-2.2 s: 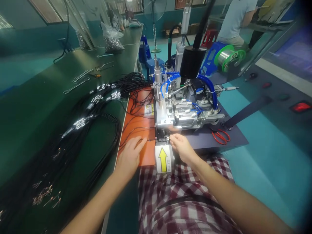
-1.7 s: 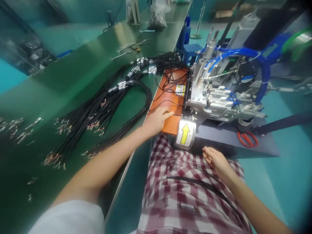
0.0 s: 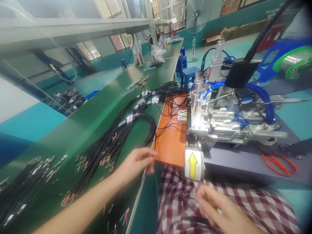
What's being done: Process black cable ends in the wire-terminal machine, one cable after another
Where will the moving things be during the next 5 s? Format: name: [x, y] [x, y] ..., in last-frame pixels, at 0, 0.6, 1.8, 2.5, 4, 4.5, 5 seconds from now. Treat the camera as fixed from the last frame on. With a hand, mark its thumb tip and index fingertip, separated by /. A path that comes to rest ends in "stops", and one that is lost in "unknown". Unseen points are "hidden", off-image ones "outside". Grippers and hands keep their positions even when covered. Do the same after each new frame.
black cable: [154, 148] [167, 143] [169, 141] stops
left hand: [150, 157]/[157, 155] [201, 157]/[210, 153] [201, 147]/[205, 151] [205, 151]/[209, 155] [200, 141]/[198, 142] [201, 146]/[201, 147] [203, 144]/[202, 148]
right hand: [197, 195]/[197, 205] [206, 159]/[204, 155] [207, 141]/[205, 147] [207, 144]/[209, 151] [201, 145]/[202, 149] [206, 145]/[204, 149] [204, 140]/[202, 145]

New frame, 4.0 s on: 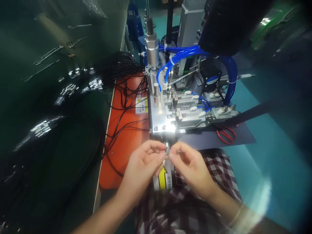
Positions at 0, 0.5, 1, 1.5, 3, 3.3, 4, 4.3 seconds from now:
black cable: [115, 170] [112, 173] [113, 171] [113, 169] [118, 165] [105, 174] [114, 169] [115, 167]
left hand: [167, 153]/[165, 151] [169, 157]/[169, 157] [172, 157]/[171, 161] [170, 154]/[168, 154] [176, 151]/[175, 152] [161, 157]/[159, 158] [168, 151]/[165, 158] [165, 152]/[164, 155]
right hand: [169, 154]/[171, 159] [175, 155]/[173, 161] [172, 150]/[171, 154] [173, 153]/[172, 158] [180, 154]/[181, 161] [166, 159]/[167, 166] [172, 154]/[171, 157] [168, 154]/[171, 159]

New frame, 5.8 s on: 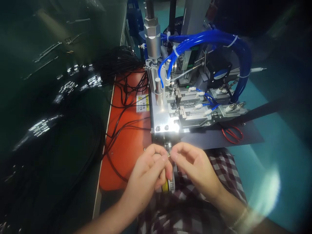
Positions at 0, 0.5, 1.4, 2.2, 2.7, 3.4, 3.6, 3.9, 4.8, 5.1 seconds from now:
left hand: [166, 154]/[167, 159] [172, 152]/[170, 161] [172, 154]/[171, 164] [171, 155]/[169, 165] [172, 156]/[169, 165] [175, 157]/[170, 166] [175, 158]/[170, 168] [172, 157]/[170, 159] [157, 152]/[167, 146] [156, 153]/[167, 145]
right hand: [170, 154]/[173, 161] [172, 155]/[176, 159] [176, 155]/[176, 158] [171, 157]/[175, 162] [172, 155]/[174, 160] [177, 150]/[179, 161] [175, 157]/[182, 166] [177, 150]/[182, 160] [174, 142]/[176, 149] [174, 142]/[177, 151]

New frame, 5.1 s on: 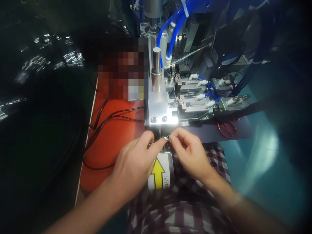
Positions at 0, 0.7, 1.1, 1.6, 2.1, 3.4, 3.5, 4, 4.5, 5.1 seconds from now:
right hand: [171, 137]/[174, 146] [171, 137]/[172, 145] [171, 137]/[172, 145] [171, 137]/[172, 145] [170, 139]/[171, 146] [173, 143]/[173, 148] [173, 142]/[173, 147] [172, 139]/[173, 144] [171, 137]/[170, 136] [169, 136]/[171, 142]

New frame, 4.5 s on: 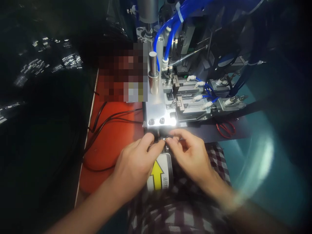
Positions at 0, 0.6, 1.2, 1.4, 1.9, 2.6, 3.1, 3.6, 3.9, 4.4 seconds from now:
black cable: [95, 170] [94, 170] [94, 175] [96, 173] [92, 183] [80, 190] [81, 198] [102, 181] [100, 179] [95, 187]
left hand: [152, 149]/[161, 143] [153, 149]/[161, 142] [155, 150]/[163, 144] [153, 150]/[161, 142] [152, 149]/[162, 144] [124, 158]/[133, 156] [149, 155]/[157, 144] [153, 150]/[163, 143] [152, 150]/[163, 143] [110, 161]/[115, 160]
right hand: [169, 139]/[169, 138] [167, 138]/[170, 144] [168, 137]/[170, 146] [169, 138]/[171, 146] [168, 137]/[171, 145] [168, 139]/[172, 148] stops

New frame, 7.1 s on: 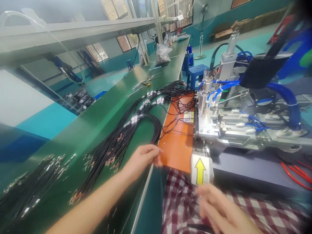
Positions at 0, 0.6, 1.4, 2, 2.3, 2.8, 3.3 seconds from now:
black cable: [159, 146] [174, 153] [170, 150] [170, 151] [171, 149] stops
left hand: [160, 150]/[164, 152] [145, 142]/[144, 143] [199, 164]/[200, 168] [218, 159]/[218, 161] [221, 153]/[218, 158] [215, 151]/[212, 157] [220, 156]/[215, 159]
right hand: [199, 199]/[189, 184] [227, 152]/[217, 165] [232, 167]/[232, 171] [218, 159]/[221, 166] [222, 155]/[222, 157] [216, 154]/[219, 159] [221, 159]/[224, 164]

